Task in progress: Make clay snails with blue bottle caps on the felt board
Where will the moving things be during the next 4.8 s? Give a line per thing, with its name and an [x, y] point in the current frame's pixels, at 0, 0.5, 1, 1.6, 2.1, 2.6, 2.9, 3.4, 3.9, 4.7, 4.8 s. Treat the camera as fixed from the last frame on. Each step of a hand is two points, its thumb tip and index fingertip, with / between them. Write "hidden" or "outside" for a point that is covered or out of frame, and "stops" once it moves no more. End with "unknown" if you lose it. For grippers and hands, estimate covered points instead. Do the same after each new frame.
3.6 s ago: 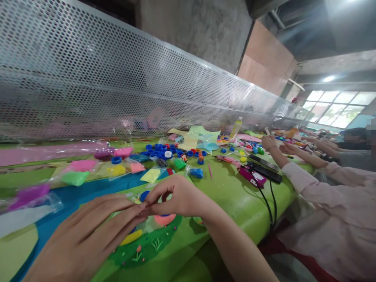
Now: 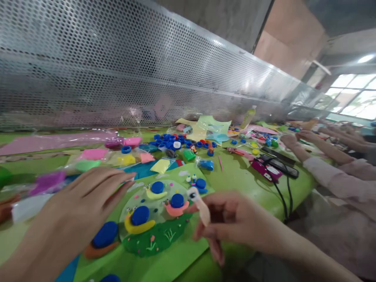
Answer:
peach craft knife: [202, 210] [242, 148] [245, 156] stops
small piece of white clay: hidden hidden hidden [139, 186] [137, 184] [146, 181] [136, 188] [139, 191] [135, 171] [129, 178] [130, 177]
right hand: [200, 232]/[194, 224] [259, 153]/[252, 143] [184, 184]/[187, 183] [138, 195]/[139, 186] [138, 192]/[134, 185] [139, 198]/[134, 171] [130, 198]/[133, 184] [133, 197]/[133, 201] [164, 160]/[155, 161] [148, 175]/[154, 186] [148, 176]/[147, 187]

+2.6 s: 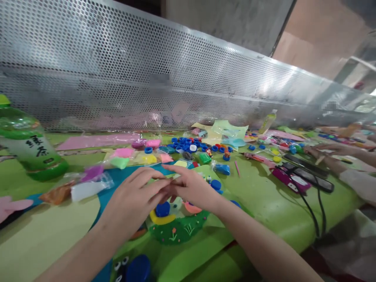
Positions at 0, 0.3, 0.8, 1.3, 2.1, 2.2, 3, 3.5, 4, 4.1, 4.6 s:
small piece of white clay: [170, 177] [163, 182] [166, 185] [162, 168] [157, 173] [158, 173] [163, 179] [156, 172] [161, 179] hidden hidden
left hand: [165, 188]/[169, 186] [162, 183]/[163, 184] [161, 185]/[162, 188] [155, 174]/[162, 170] [157, 174]/[152, 181] [157, 173]/[156, 177] [158, 176]/[146, 191] [155, 172]/[152, 183] [157, 177]/[158, 178] [157, 176]/[162, 173] [155, 177]/[159, 177]
right hand: [165, 191]/[160, 168] [160, 190]/[161, 178] [162, 189]/[161, 193] [186, 159]/[178, 160] [173, 171]/[178, 182] [173, 173]/[172, 182] [174, 174]/[166, 180] [177, 165]/[186, 188] [177, 170]/[166, 173] [174, 172]/[170, 181] [173, 178]/[177, 184]

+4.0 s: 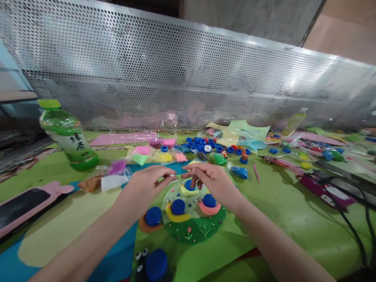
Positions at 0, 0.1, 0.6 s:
right hand: [193, 168]/[182, 171] [190, 171]/[185, 179] [188, 177]/[191, 182]

